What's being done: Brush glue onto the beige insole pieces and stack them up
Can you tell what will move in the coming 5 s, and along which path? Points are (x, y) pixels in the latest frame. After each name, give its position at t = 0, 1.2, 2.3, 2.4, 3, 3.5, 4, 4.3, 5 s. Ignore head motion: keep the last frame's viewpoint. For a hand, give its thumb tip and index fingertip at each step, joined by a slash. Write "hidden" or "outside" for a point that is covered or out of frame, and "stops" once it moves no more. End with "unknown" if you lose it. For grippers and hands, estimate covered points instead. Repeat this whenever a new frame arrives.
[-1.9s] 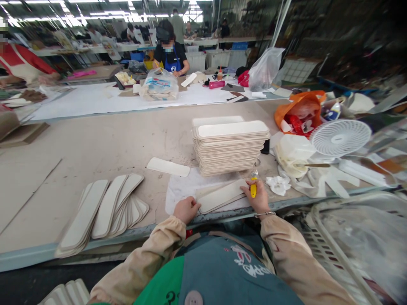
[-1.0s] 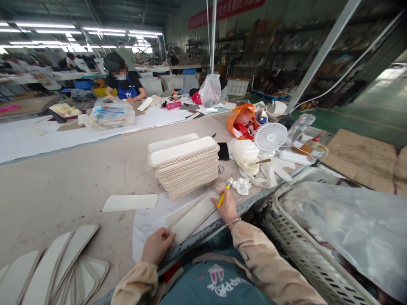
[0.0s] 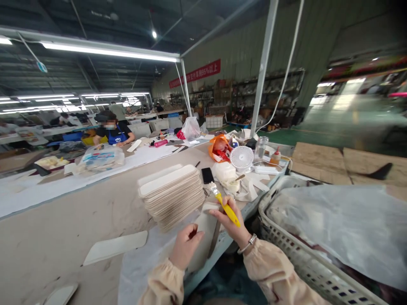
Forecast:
yellow-handled glue brush: (224, 205) (238, 210) (224, 191) (224, 192) (228, 193) stops
beige insole with white layer: (203, 236) (225, 259) (218, 222) (219, 224) (223, 224) stops
left hand: (204, 232)/(202, 236) (217, 257)/(235, 263) (227, 239)/(223, 237) (226, 239)/(224, 238) (229, 247)/(228, 244) (228, 246)/(227, 244) (228, 243)/(226, 242) (220, 229)/(224, 232) (219, 227)/(221, 234)
right hand: (213, 213)/(225, 207) (226, 209)/(236, 207) (217, 193)/(223, 191) (217, 193)/(223, 191) (219, 193)/(226, 192) (221, 195)/(227, 192) stops

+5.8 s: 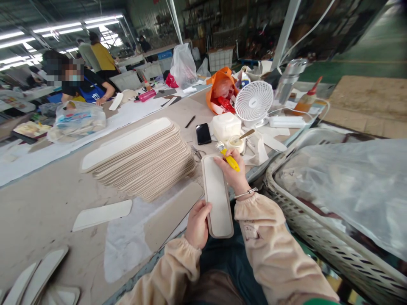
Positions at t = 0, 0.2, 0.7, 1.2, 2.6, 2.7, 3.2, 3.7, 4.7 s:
yellow-handled glue brush: (229, 158) (233, 157) (234, 159) (233, 165) (176, 124) (170, 119) (201, 176) (210, 173) (211, 175)
beige insole with white layer: (218, 196) (219, 192) (219, 197) (209, 216) (78, 132) (81, 150) (171, 218) (185, 210) (185, 218)
left hand: (213, 205)/(214, 207) (225, 221)/(222, 214) (224, 225)/(224, 222) (207, 243)/(214, 238) (31, 142)/(46, 160) (21, 169)/(46, 170) (153, 245)/(163, 236) (170, 239)/(179, 236) (177, 248)/(186, 239)

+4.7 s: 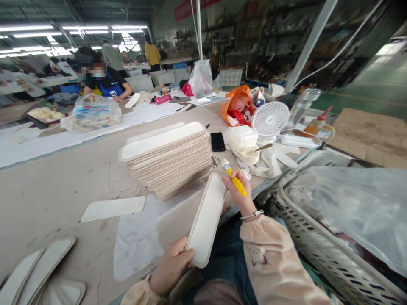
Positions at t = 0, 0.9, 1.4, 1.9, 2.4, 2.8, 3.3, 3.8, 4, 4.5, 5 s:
yellow-handled glue brush: (235, 180) (215, 115) (221, 125) (281, 171) (279, 154) (261, 148) (277, 150) (282, 167) (262, 181) (221, 205) (181, 221)
beige insole with white layer: (207, 219) (156, 141) stops
beige insole piece: (178, 220) (178, 220) (178, 220) (189, 217) (192, 216) (193, 216) (188, 216) (187, 216) (190, 214) (191, 218) (186, 216)
left hand: (198, 248)/(204, 241) (109, 151)/(111, 148) (114, 153)/(111, 148) (175, 246)/(172, 225) (174, 245)/(176, 229) (173, 242)/(173, 226) (168, 234)/(168, 227) (153, 234)/(164, 224) (159, 243)/(171, 231) (167, 250)/(168, 236) (157, 251)/(164, 246)
right hand: (225, 177)/(233, 178) (200, 114)/(212, 116) (206, 127)/(216, 124) (277, 165)/(271, 166) (271, 149)/(267, 154) (251, 145)/(257, 156) (273, 142)/(270, 149) (281, 160)/(275, 163) (265, 175)/(256, 179) (224, 197)/(216, 203) (178, 217)/(179, 221)

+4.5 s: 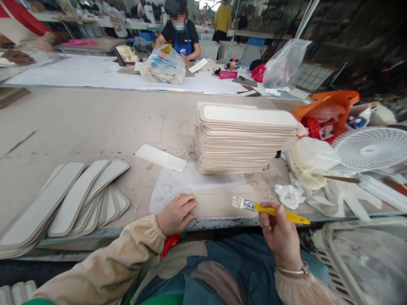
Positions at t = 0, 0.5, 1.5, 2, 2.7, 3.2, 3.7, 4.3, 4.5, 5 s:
yellow-handled glue brush: (270, 211) (223, 202) (273, 198) (217, 205) (277, 203) (301, 206) (280, 199) (219, 200) (234, 199) (239, 200)
left hand: (195, 217)/(199, 206) (188, 213)/(194, 212) stops
right hand: (279, 206)/(263, 206) (223, 198)/(218, 201) (267, 191)/(265, 197) (214, 199)/(212, 204) (269, 195)/(267, 203) (296, 196)/(287, 197) (277, 191)/(270, 197) (216, 194)/(214, 200) (230, 192)/(228, 197) (238, 194)/(233, 197)

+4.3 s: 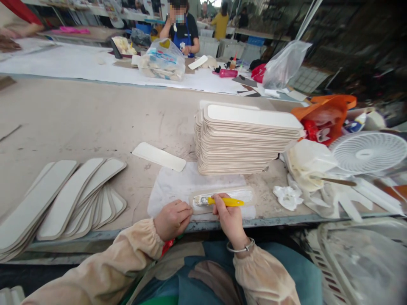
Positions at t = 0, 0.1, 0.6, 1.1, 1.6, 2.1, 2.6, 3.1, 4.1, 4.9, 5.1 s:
yellow-handled glue brush: (220, 202) (235, 200) (240, 201) (284, 204) (310, 215) (312, 215) (312, 217) (306, 215) (293, 226) (282, 210) (273, 204)
beige insole piece: (222, 199) (221, 200) (223, 201) (224, 201) (231, 208) stops
white insole strip: (159, 157) (159, 157) (159, 157) (159, 157) (158, 155) (159, 156) (158, 156) (159, 155) (240, 212) (232, 209) (229, 200)
left hand: (190, 215)/(194, 216) (190, 215)/(194, 216) (190, 215)/(195, 215) (190, 215)/(195, 215) (180, 170)/(176, 164) (182, 166)/(176, 167) (178, 166)/(176, 165) (176, 169)/(182, 162) (210, 216)/(203, 219) (196, 220)/(192, 226) (194, 205)/(191, 211)
right hand: (218, 195)/(215, 201) (232, 193)/(228, 198) (240, 195)/(234, 198) (283, 197)/(273, 198) (312, 209)/(302, 207) (317, 210)/(303, 207) (314, 211)/(302, 208) (308, 208)/(297, 206) (275, 232)/(284, 225) (267, 205)/(278, 207) (260, 198)/(268, 201)

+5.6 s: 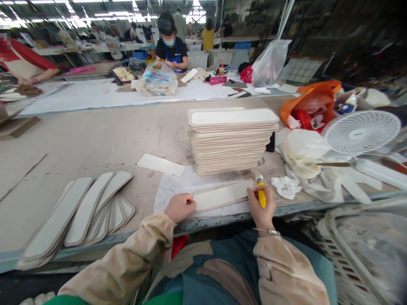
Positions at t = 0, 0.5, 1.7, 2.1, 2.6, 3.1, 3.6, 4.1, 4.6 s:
yellow-handled glue brush: (261, 191) (260, 193) (262, 190) (264, 190) (263, 190) (261, 192) (261, 191) (265, 192) (292, 194)
beige insole piece: (222, 202) (222, 202) (226, 198) (227, 199) (228, 199) (227, 200) (227, 201) (234, 204) (268, 206)
white insole strip: (221, 196) (221, 196) (219, 197) (220, 197) (219, 197) (219, 197) (219, 198) (223, 198) (243, 198)
left hand: (194, 204)/(192, 208) (193, 205)/(189, 201) (193, 202)/(192, 197) (193, 203)/(191, 197) (194, 202)/(191, 197) (194, 202)/(192, 197) (194, 202)/(193, 197) (209, 199)/(211, 180) (238, 197)/(232, 198)
right hand: (249, 189)/(257, 190) (249, 190)/(255, 190) (250, 192)/(257, 187) (250, 192)/(258, 186) (248, 190)/(259, 187) (249, 191)/(258, 189) (248, 192)/(256, 191) (250, 193)/(261, 191) (276, 190)/(290, 193)

